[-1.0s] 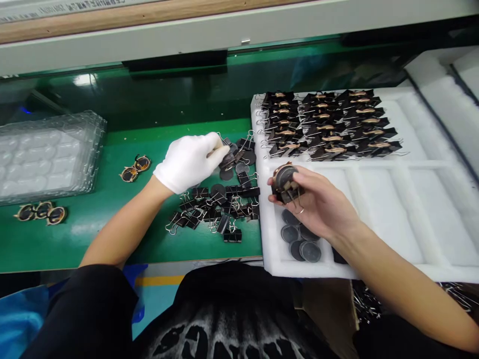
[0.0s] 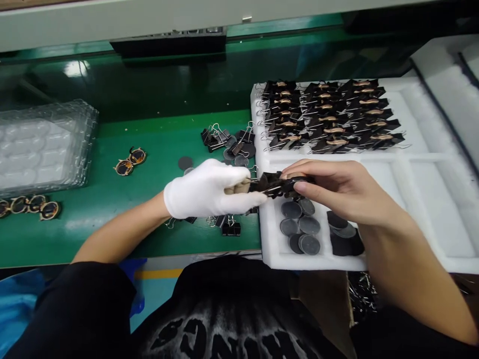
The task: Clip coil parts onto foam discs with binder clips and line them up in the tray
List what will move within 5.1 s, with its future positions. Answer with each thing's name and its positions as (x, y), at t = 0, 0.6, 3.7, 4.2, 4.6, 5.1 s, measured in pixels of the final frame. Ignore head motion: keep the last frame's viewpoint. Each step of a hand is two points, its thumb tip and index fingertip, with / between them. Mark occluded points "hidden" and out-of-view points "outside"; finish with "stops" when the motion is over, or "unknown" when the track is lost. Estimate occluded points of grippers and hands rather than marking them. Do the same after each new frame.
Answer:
copper ring coil with foam discs: (292, 185) (289, 193) (424, 63) (416, 69) (411, 74) (404, 80)
black binder clip: (269, 183) (272, 194) (409, 67) (402, 73) (396, 78) (390, 84)
copper ring coil: (123, 168) (123, 168) (123, 168) (123, 168) (136, 172) (251, 189)
left hand: (259, 197)/(229, 196) (267, 209)/(237, 202) (134, 162)/(138, 146) (134, 179)/(115, 161) (147, 178)/(129, 152) (253, 193)/(271, 167)
right hand: (291, 185)/(281, 182) (290, 199)/(272, 195) (427, 53)/(428, 47) unknown

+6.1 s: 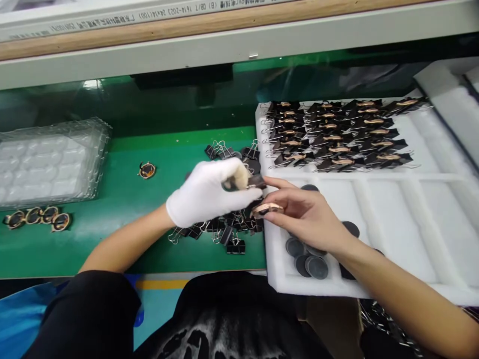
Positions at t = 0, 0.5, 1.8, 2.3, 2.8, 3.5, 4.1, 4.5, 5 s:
copper ring coil: (267, 209) (266, 227) (286, 188) (291, 181) (272, 213) (285, 218) (289, 215) (289, 205) (295, 209)
dark foam disc: (267, 212) (266, 230) (287, 189) (293, 183) (272, 217) (286, 223) (290, 219) (292, 216) (294, 212)
black binder clip: (255, 182) (253, 212) (269, 188) (286, 195) (267, 228) (285, 232) (307, 212) (309, 211) (313, 209)
black binder clip: (212, 152) (212, 152) (212, 152) (210, 158) (268, 195) (262, 211) (272, 221) (271, 207) (281, 215)
left hand: (255, 189)/(235, 190) (258, 239)/(225, 209) (265, 202)/(245, 212) (215, 156)/(205, 159) (256, 191)/(248, 201) (253, 221)/(220, 214) (264, 233)/(230, 224) (265, 191)/(251, 223) (262, 221)/(261, 210)
right hand: (263, 215)/(260, 207) (265, 231)/(256, 228) (282, 186)/(281, 180) (294, 170)/(285, 178) (268, 221)/(260, 208) (281, 228)/(269, 223) (285, 224)/(281, 218) (282, 209)/(279, 212) (294, 219)/(282, 216)

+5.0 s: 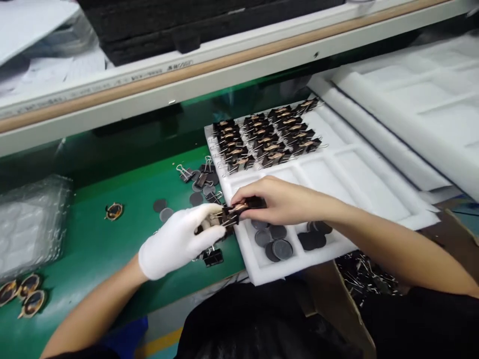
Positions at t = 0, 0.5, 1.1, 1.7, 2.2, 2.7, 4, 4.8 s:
copper ring coil: (239, 207) (329, 93) (318, 105) (315, 109) (313, 113) stops
dark foam disc: (240, 209) (328, 95) (318, 106) hidden hidden hidden hidden hidden
black binder clip: (254, 202) (339, 89) (325, 102) (322, 107) (320, 111) stops
black binder clip: (228, 215) (319, 98) (310, 109) (308, 113) (306, 117) stops
copper ring coil: (114, 211) (114, 211) (114, 211) (114, 211) (163, 200) (208, 212) (223, 205) (228, 205)
dark foam disc: hidden hidden hidden hidden (232, 202) (211, 209) (227, 208) (231, 207)
left hand: (221, 226)/(222, 216) (206, 207)/(208, 199) (198, 208)/(202, 197) (120, 228)/(104, 207) (171, 210)/(157, 176) (213, 215)/(213, 178) (211, 209)/(199, 202) (217, 215)/(195, 217)
right hand: (242, 215)/(231, 216) (339, 87)/(336, 102) (319, 101)/(321, 105) unknown

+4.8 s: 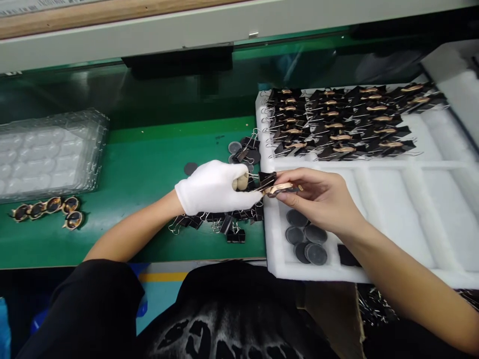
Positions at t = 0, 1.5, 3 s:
copper ring coil: (282, 188) (333, 161) (302, 170)
dark foam disc: (284, 191) (335, 162) (302, 175)
black binder clip: (267, 182) (315, 176) hidden
black binder clip: hidden (249, 142) (324, 146)
left hand: (257, 195)/(232, 190) (257, 152)/(235, 154) (363, 51)/(337, 123)
right hand: (275, 194)/(275, 186) (322, 165)/(315, 160) (295, 172)/(294, 158)

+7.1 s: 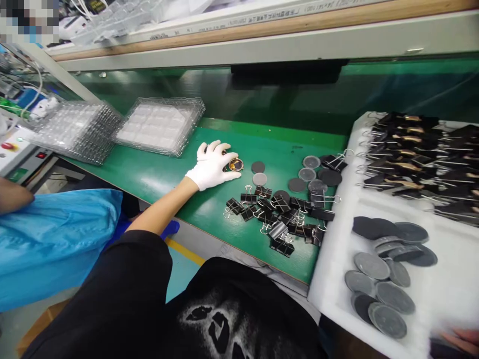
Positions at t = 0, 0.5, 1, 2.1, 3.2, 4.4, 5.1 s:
copper ring coil: (235, 165) (278, 152) (325, 196) (402, 198) (346, 240) (466, 202) (424, 199)
dark foam disc: hidden hidden (328, 196) (401, 196) (348, 245) (465, 205) (424, 202)
black binder clip: hidden hidden hidden (343, 149) (332, 222) (424, 213) (406, 217)
left hand: (239, 176)/(235, 156) (282, 162)/(276, 151) (322, 200)/(323, 188) (354, 152)/(334, 149) (331, 244)/(288, 213) (338, 196)/(312, 191) (345, 181)/(322, 188)

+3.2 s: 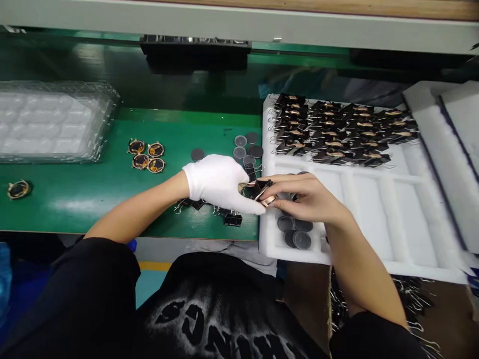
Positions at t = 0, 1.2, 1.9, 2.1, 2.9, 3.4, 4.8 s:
copper ring coil: (269, 199) (318, 152) (301, 155) (287, 163) (276, 193) (300, 175) (310, 183)
dark foam disc: (270, 202) (318, 154) (301, 157) (287, 166) (277, 196) (301, 177) (306, 178)
black binder clip: (258, 188) (303, 165) (295, 170) (286, 174) (296, 194) (314, 188) (332, 189)
black binder clip: hidden hidden (261, 159) (266, 147) (266, 185) (275, 176) (270, 180)
left hand: (261, 206)/(227, 193) (259, 167)/(243, 168) (260, 154)/(248, 164) (259, 136)/(252, 153) (268, 202)/(228, 183) (268, 181)/(234, 181) (262, 193)/(229, 177)
right hand: (267, 201)/(263, 206) (314, 147)/(302, 152) (298, 156)/(291, 154) (285, 168)/(287, 157) (271, 200)/(269, 197) (297, 174)/(297, 167) (301, 191)/(310, 184)

